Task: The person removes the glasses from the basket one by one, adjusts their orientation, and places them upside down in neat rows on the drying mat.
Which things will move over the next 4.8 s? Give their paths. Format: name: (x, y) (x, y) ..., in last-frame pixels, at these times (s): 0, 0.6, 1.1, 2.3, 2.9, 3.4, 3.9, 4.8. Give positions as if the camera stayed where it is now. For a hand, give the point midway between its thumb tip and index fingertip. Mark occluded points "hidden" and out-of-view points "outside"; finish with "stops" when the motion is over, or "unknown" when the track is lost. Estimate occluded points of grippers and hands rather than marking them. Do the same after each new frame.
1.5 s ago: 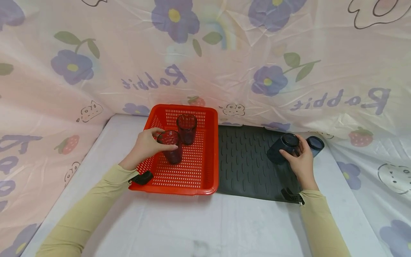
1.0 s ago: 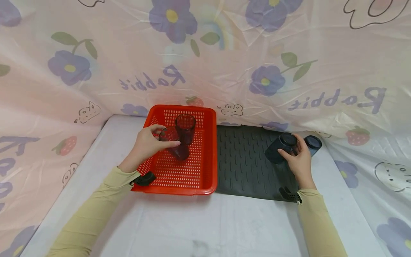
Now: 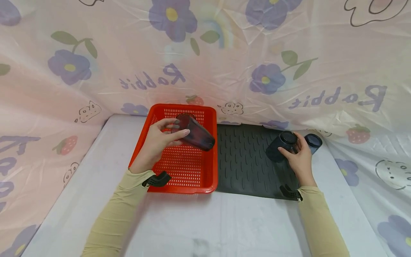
dark translucent drinking glass: (196, 134) (206, 129) (218, 126) (229, 129) (230, 129) (230, 129) (233, 130) (239, 134)
left hand: (184, 125) (192, 122) (204, 119) (216, 122) (215, 122) (215, 122) (221, 124) (226, 127)
right hand: (290, 140) (290, 140) (290, 140) (290, 140) (292, 139) (294, 137) (303, 131) (267, 133)

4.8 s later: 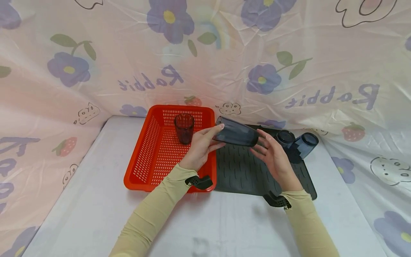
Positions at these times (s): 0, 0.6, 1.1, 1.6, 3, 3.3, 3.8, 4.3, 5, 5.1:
dark translucent drinking glass: (236, 133) (241, 134) (242, 135) (249, 134) (264, 139) (265, 139) (266, 140) (264, 140) stops
left hand: (224, 127) (228, 128) (228, 131) (210, 127) (168, 126) (164, 123) (164, 116) (165, 113) (169, 115) (170, 115)
right hand: (264, 132) (256, 134) (255, 135) (266, 133) (281, 135) (283, 135) (279, 136) (274, 134) (269, 137) (269, 137)

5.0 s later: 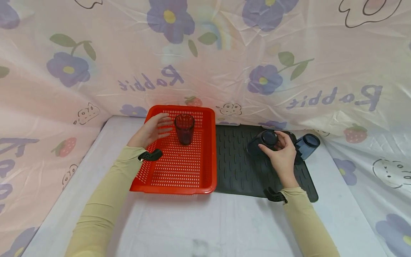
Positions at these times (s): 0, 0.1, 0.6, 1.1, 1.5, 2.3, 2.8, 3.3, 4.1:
left hand: (169, 115) (170, 115) (170, 115) (169, 114) (171, 113) (180, 115) (186, 121) (187, 122) (184, 131)

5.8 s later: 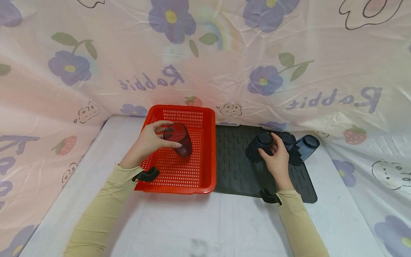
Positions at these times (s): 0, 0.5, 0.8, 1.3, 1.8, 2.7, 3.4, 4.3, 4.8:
dark translucent drinking glass: (179, 140) (182, 135) (185, 134) (191, 129) (202, 125) (214, 130) (225, 134) (230, 134) (235, 135)
left hand: (178, 133) (178, 128) (177, 127) (179, 123) (186, 121) (197, 128) (208, 130) (212, 131) (214, 136)
right hand: (269, 141) (269, 141) (269, 141) (270, 139) (270, 137) (255, 132) (250, 130) (245, 132) (254, 127)

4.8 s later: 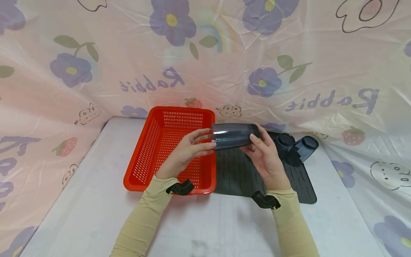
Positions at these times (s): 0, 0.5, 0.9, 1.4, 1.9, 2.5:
dark translucent drinking glass: (235, 136) (237, 136) (239, 136) (240, 138) (237, 142) (233, 145)
left hand: (214, 137) (211, 137) (199, 133) (181, 128) (174, 125) (172, 125)
right hand: (254, 128) (256, 126) (257, 126) (250, 128) (243, 133) (238, 136)

